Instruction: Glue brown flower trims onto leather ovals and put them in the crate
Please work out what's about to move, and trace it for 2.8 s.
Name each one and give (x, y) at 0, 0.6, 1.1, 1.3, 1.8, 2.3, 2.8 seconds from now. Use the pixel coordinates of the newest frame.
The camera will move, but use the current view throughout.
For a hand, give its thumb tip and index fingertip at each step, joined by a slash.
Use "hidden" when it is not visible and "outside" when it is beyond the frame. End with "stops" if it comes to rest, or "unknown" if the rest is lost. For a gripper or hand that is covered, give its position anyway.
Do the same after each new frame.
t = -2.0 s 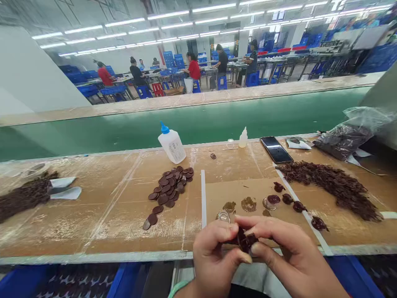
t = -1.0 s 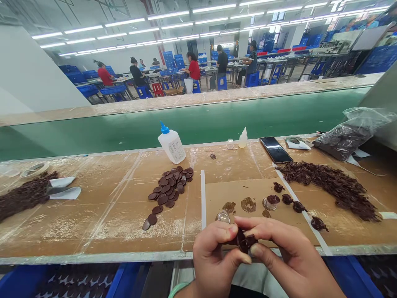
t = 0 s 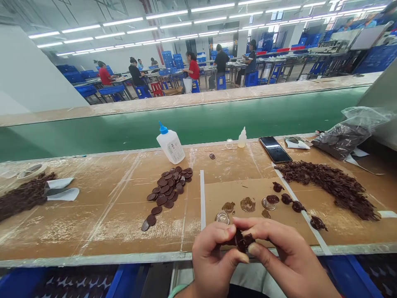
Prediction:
leather oval with flower trim: (242, 240) (242, 240) (242, 241) (241, 240) (242, 240) (243, 240) (249, 226)
left hand: (251, 263)/(233, 241) (250, 261)/(234, 241) (250, 263)/(235, 243) (251, 264)/(233, 242) (252, 264)/(235, 244) (252, 260)/(236, 241) (249, 243)/(239, 217)
right hand: (249, 246)/(244, 242) (249, 244)/(244, 240) (250, 246)/(245, 243) (249, 245)/(245, 242) (250, 245)/(246, 242) (250, 246)/(246, 243) (249, 227)/(249, 231)

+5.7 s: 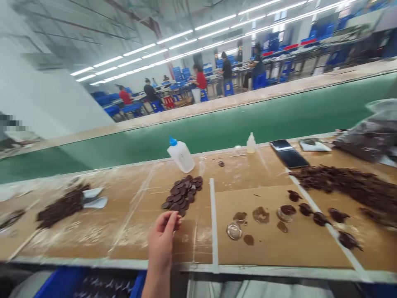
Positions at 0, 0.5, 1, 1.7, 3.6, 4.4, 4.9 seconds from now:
brown leather oval: hidden (174, 220) (184, 216) (182, 216) (178, 229) (212, 253) (246, 277)
brown flower trim: hidden hidden (369, 210) (363, 204) outside (320, 228) (314, 220)
left hand: (177, 213)/(176, 215) (180, 218)/(181, 212) (186, 217)/(188, 215) (184, 217)/(185, 215) (183, 228)/(176, 236) outside/(230, 297) (241, 278)/(242, 266)

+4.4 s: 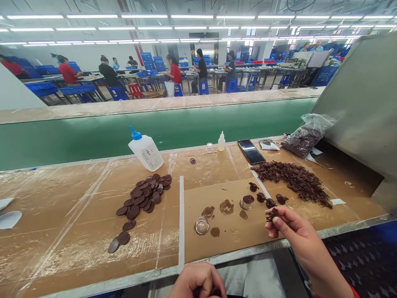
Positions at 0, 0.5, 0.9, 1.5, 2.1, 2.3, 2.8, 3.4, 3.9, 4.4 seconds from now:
brown leather oval: (178, 258) (212, 274) (205, 260) (203, 257) (203, 256) (203, 257) (203, 259) (202, 264) (200, 264) (204, 266)
brown flower trim: (272, 214) (269, 208) (260, 197) (252, 200) (251, 200) (252, 200) (252, 200) (254, 202) stops
left hand: outside (206, 277)/(209, 264) (200, 267)/(206, 245) (199, 265)/(206, 242) (198, 263)/(208, 243) (198, 263)/(207, 244) (201, 277)/(206, 245) (200, 279)/(209, 249) (198, 280)/(208, 251) (204, 290)/(210, 253)
right hand: (273, 216)/(267, 216) (268, 212)/(265, 211) (263, 199)/(263, 200) (257, 196)/(257, 196) (257, 197)/(257, 198) (256, 198)/(257, 199) (257, 199)/(257, 199) (258, 201)/(263, 202) (257, 200)/(265, 202) (256, 198)/(262, 197)

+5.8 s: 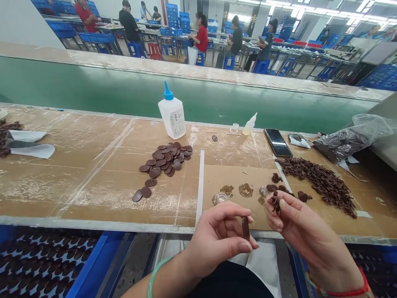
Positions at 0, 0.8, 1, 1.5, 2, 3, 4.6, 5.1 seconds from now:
brown leather oval: (246, 228) (254, 234) (254, 232) (256, 231) (256, 231) (254, 229) (264, 244) (271, 282)
brown flower trim: (276, 204) (276, 231) (272, 232) (271, 231) (269, 236) (263, 236) (274, 257) (275, 271)
left hand: (256, 254)/(249, 216) (260, 259)/(255, 216) (261, 260)/(256, 216) (264, 258)/(258, 214) (263, 256)/(257, 215) (264, 254)/(252, 214) (272, 282)/(260, 226) outside/(280, 269)
right hand: (278, 201)/(270, 207) (276, 243)/(273, 242) (273, 240)/(270, 234) (270, 237)/(267, 233) (268, 242)/(264, 236) (266, 238)/(267, 257) (275, 255)/(283, 283) unknown

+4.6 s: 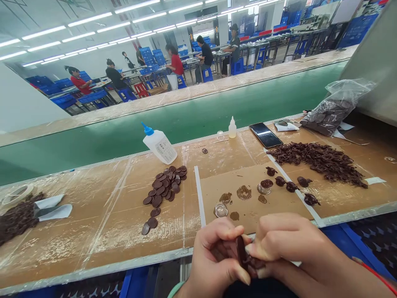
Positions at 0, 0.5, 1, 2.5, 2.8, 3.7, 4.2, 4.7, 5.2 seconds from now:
brown leather oval: (241, 251) (249, 288) (244, 276) (232, 229) (232, 230) (234, 231) (231, 221) (230, 232) (234, 240)
brown flower trim: (254, 262) (256, 276) (259, 292) (242, 236) (242, 236) (243, 229) (239, 217) (262, 218) (272, 262)
left hand: (250, 288)/(238, 234) outside/(250, 273) outside/(244, 254) (239, 249)/(231, 217) (241, 249)/(232, 217) (234, 252)/(233, 216) (235, 232)/(230, 207) (233, 251)/(229, 218) (242, 266)/(230, 227)

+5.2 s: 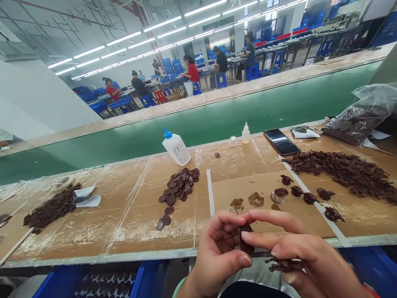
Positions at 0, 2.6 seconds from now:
brown leather oval: (246, 240) (256, 252)
left hand: (253, 267)/(243, 228) (252, 275)/(254, 238)

